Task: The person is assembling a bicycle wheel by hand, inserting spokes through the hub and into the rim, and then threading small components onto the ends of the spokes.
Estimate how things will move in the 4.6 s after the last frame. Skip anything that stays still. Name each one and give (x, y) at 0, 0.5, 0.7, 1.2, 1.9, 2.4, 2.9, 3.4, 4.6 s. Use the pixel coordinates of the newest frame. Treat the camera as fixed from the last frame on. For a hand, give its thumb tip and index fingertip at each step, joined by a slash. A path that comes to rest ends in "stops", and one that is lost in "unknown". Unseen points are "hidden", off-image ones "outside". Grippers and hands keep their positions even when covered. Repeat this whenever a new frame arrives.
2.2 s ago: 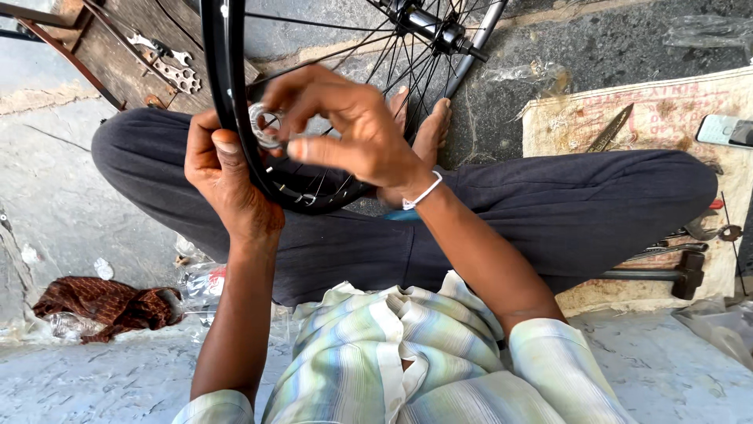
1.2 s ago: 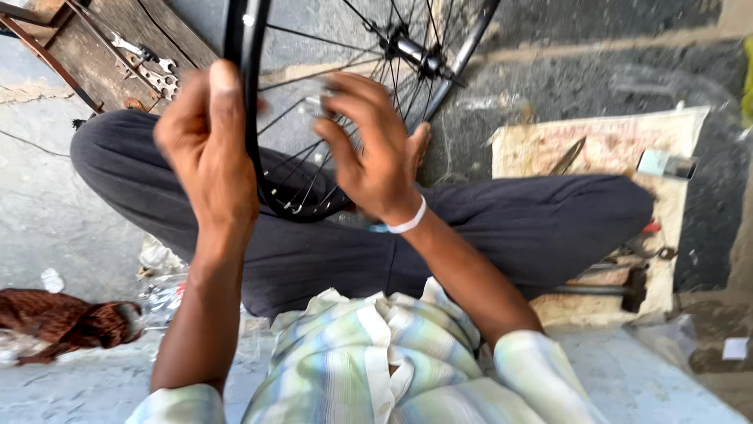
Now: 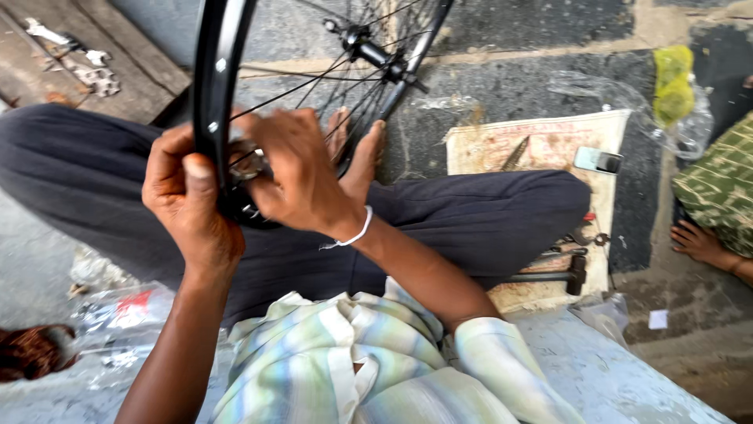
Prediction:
black spoked bicycle wheel: (367, 52) (366, 55) (361, 64) (362, 61) (360, 62) (356, 62) (358, 58) (344, 75) (356, 54)
round silver spoke wrench: (246, 161) (232, 160) (241, 164) (246, 158) (248, 157) (249, 162) (251, 155) (245, 151) (232, 139)
left hand: (196, 170)/(212, 153) (189, 174)/(206, 167) (198, 178)/(211, 167) (202, 166)/(216, 162) (199, 167)/(213, 157) (210, 166)/(222, 154) (205, 166)/(220, 158) (185, 131)/(222, 139) (188, 148)/(208, 141)
right hand: (255, 169)/(239, 131) (253, 181)/(235, 132) (262, 172)/(241, 119) (257, 189)/(245, 152) (253, 173)/(239, 133) (257, 170)/(238, 121) (255, 177)/(252, 138) (253, 176)/(259, 154) (245, 171)/(223, 128)

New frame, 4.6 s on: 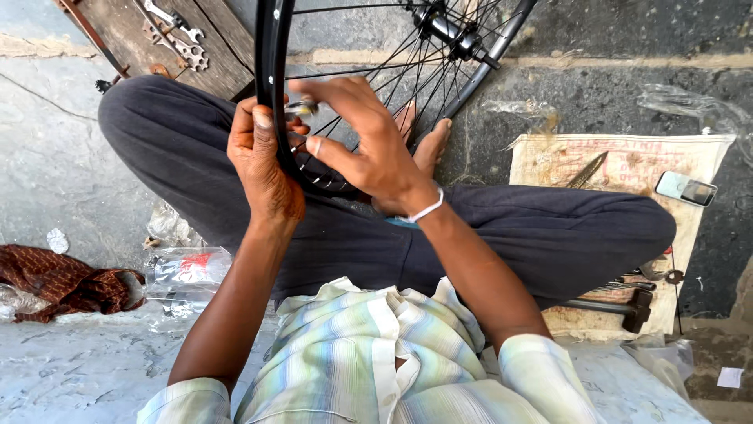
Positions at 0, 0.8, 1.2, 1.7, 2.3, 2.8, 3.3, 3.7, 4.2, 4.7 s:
black spoked bicycle wheel: (435, 31) (441, 29) (441, 29) (442, 24) (449, 24) (450, 38) (440, 46) (440, 35) (427, 36) (437, 37)
round silver spoke wrench: (301, 107) (301, 115) (300, 115) (304, 110) (310, 111) (328, 136) (317, 139) (314, 140) (310, 141) (310, 135)
left hand: (259, 113)/(276, 108) (262, 115)/(275, 108) (261, 114)/(274, 107) (266, 113)/(278, 116) (271, 108)/(271, 91) (289, 139)/(306, 159) (278, 139)/(302, 155) (275, 142)/(302, 154) (269, 140)/(285, 130) (266, 127)/(284, 129)
right hand: (309, 141)/(294, 95) (310, 120)/(297, 76) (304, 123)/(293, 76) (304, 135)/(290, 73) (310, 132)/(317, 103) (340, 163)/(331, 120) (326, 134)/(315, 122) (317, 142)/(307, 128) (312, 158)/(305, 123) (317, 165)/(309, 96)

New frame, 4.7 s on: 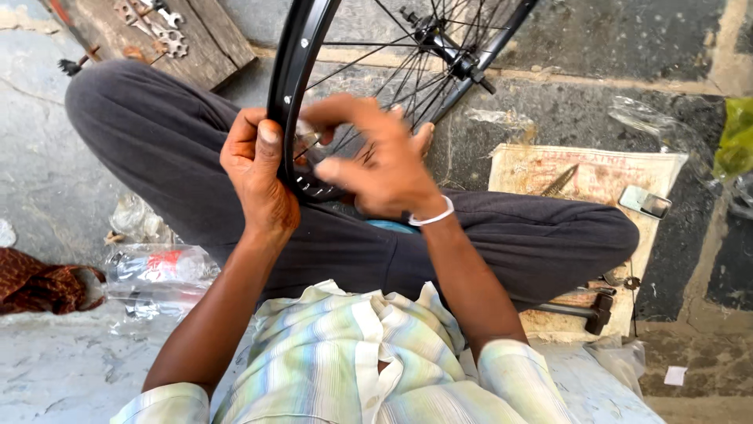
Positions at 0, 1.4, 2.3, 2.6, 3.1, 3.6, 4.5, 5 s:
black spoked bicycle wheel: (438, 47) (471, 46) (479, 50) (469, 55) (455, 49) (457, 46) (462, 52) (471, 56)
round silver spoke wrench: (307, 133) (350, 78) (319, 105) (318, 106) (298, 99) (311, 92) (312, 94) (319, 105)
left hand: (263, 122)/(279, 126) (284, 92)/(298, 110) (281, 98)/(287, 98) (273, 99)/(280, 102) (261, 78)/(268, 96) (268, 85)/(274, 84) (280, 93)/(288, 82) (296, 84)/(299, 84)
right hand: (312, 164)/(310, 94) (337, 113)/(349, 75) (314, 121)/(314, 85) (316, 114)/(316, 74) (301, 122)/(298, 84) (321, 115)/(325, 91) (325, 114)/(331, 89) (314, 111)/(329, 86)

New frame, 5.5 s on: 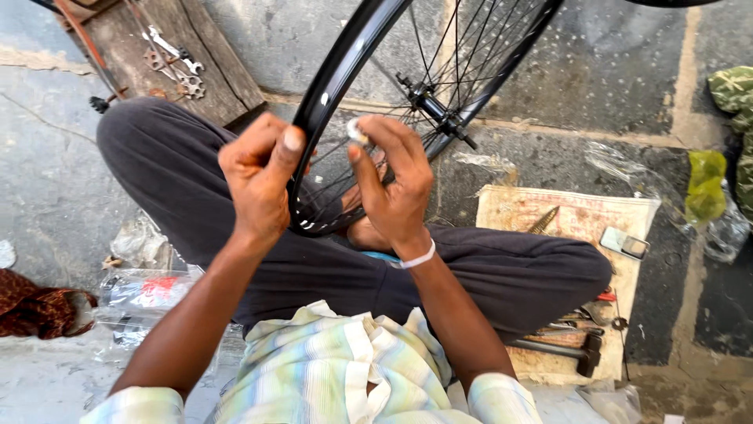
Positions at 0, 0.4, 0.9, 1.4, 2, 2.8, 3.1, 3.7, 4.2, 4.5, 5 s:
black spoked bicycle wheel: (429, 108) (428, 91) (422, 90) (424, 94) (430, 101) (441, 96) (447, 101) (436, 102) (439, 107) (442, 106) (458, 90)
round silver spoke wrench: (356, 132) (316, 151) (318, 147) (316, 146) (331, 148) (332, 149) (329, 150) (323, 145) (332, 156) (332, 155) (350, 130)
left hand: (293, 133)/(298, 161) (284, 145)/(297, 168) (284, 138)/(294, 145) (286, 135)/(297, 133) (306, 141)/(316, 133) (300, 138)/(310, 134) (298, 139)/(309, 134) (292, 137)/(312, 134) (303, 139)/(319, 136) (303, 139)/(314, 141) (305, 141)/(316, 165)
right hand: (348, 148)/(359, 122) (321, 167)/(328, 147) (316, 163)/(313, 131) (326, 162)/(330, 146) (330, 156)/(337, 142) (329, 161)/(341, 141) (329, 162)/(340, 140) (324, 166)/(337, 122) (327, 168)/(343, 153) (326, 165)/(338, 148) (347, 150)/(363, 122)

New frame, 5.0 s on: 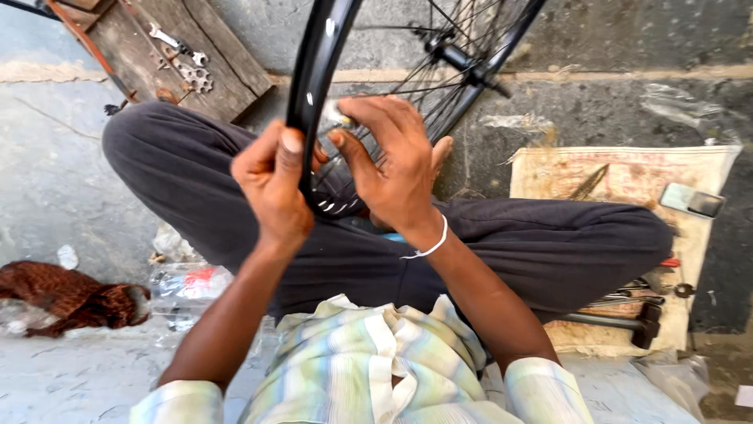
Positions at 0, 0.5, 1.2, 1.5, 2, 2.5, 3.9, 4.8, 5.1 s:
black spoked bicycle wheel: (449, 57) (446, 55) (448, 63) (447, 62) (437, 67) (443, 70) (437, 64) (451, 67) (459, 66)
round silver spoke wrench: (337, 114) (314, 128) (320, 145) (313, 144) (331, 125) (323, 163) (325, 158) (329, 157) (352, 124)
left hand: (289, 132)/(307, 155) (284, 141)/(294, 121) (288, 149)/(293, 133) (281, 148)/(287, 137) (269, 102)/(295, 123) (292, 159)/(301, 155) (291, 158)/(302, 151) (289, 156)/(284, 129) (287, 135)/(279, 101)
right hand: (336, 137)/(349, 105) (335, 143)/(335, 123) (315, 149)/(316, 118) (324, 161)/(327, 137) (327, 149)/(337, 127) (333, 179)/(327, 150) (338, 169)/(334, 118) (327, 185)/(336, 159) (336, 150)/(359, 112)

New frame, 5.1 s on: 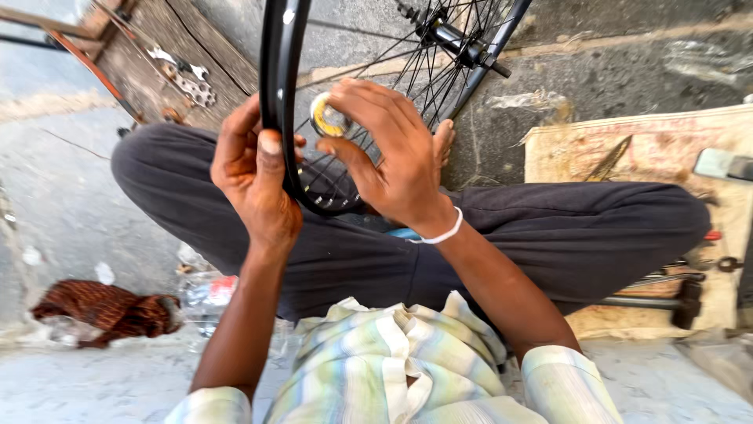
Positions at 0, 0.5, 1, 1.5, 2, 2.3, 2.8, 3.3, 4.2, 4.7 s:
black spoked bicycle wheel: (445, 38) (459, 34) (454, 36) (449, 40) (451, 41) (427, 59) (428, 44) (427, 50) (434, 44) (442, 44)
round silver spoke wrench: (329, 115) (302, 125) (302, 129) (304, 127) (305, 124) (301, 117) (319, 133) (331, 119) (311, 140) (311, 147)
left hand: (266, 134)/(259, 99) (260, 130)/(270, 115) (263, 135)/(268, 116) (262, 130)/(267, 111) (266, 126)/(276, 119) (233, 90)/(279, 104) (275, 150)/(287, 138) (280, 153)/(297, 119) (269, 146)/(280, 135) (270, 152)/(285, 135)
right hand: (316, 145)/(336, 102) (315, 139)/(309, 112) (302, 150)/(301, 77) (316, 137)/(310, 112) (308, 143)/(297, 103) (308, 149)/(313, 119) (338, 148)/(325, 127) (332, 143)/(338, 120) (315, 156)/(301, 124) (312, 163)/(299, 116)

